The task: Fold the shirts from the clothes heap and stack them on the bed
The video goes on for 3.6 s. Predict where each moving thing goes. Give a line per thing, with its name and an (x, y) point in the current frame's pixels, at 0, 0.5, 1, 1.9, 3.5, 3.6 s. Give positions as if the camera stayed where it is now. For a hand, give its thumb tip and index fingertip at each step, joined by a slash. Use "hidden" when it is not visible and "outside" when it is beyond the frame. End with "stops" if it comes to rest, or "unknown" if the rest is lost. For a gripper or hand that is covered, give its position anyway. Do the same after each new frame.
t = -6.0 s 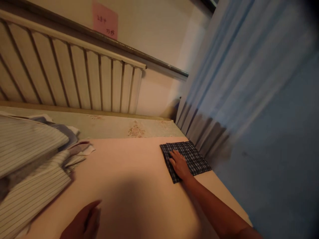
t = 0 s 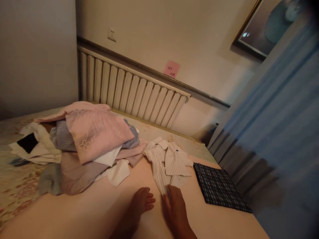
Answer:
white pinstriped shirt: (167, 165) (163, 161) (163, 161) (165, 171) (165, 209) (158, 206)
left hand: (151, 185)/(150, 189) (132, 181)/(132, 181) (136, 182)/(135, 182) (155, 203)/(158, 192) (97, 220)/(96, 207) (108, 225)/(101, 211)
right hand: (164, 195)/(165, 187) (134, 157)/(132, 149) unknown

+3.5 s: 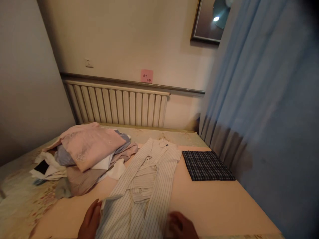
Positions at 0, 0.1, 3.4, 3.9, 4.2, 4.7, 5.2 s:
white pinstriped shirt: (145, 189) (144, 190) (153, 181) (155, 191) (155, 194) (155, 189) (154, 190)
left hand: (98, 207)/(99, 201) (107, 209)/(103, 204) (134, 178)/(134, 181) (126, 220)/(128, 216) outside/(120, 235) outside/(144, 236) outside
right hand: (170, 223)/(170, 219) (175, 208)/(175, 208) (174, 169)/(174, 173) (180, 206)/(178, 209) (187, 226)/(187, 228) (189, 218)/(189, 222) (195, 200)/(192, 200)

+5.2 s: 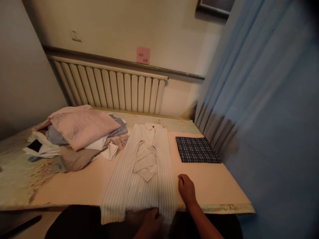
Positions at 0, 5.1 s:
right hand: (181, 178)/(178, 178) (175, 216)/(174, 216)

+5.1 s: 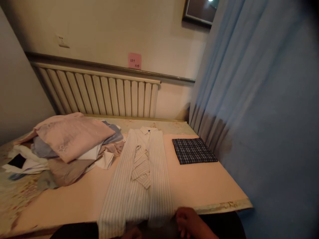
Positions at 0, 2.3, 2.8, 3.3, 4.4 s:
right hand: (178, 222)/(176, 221) (173, 179)/(171, 181) stops

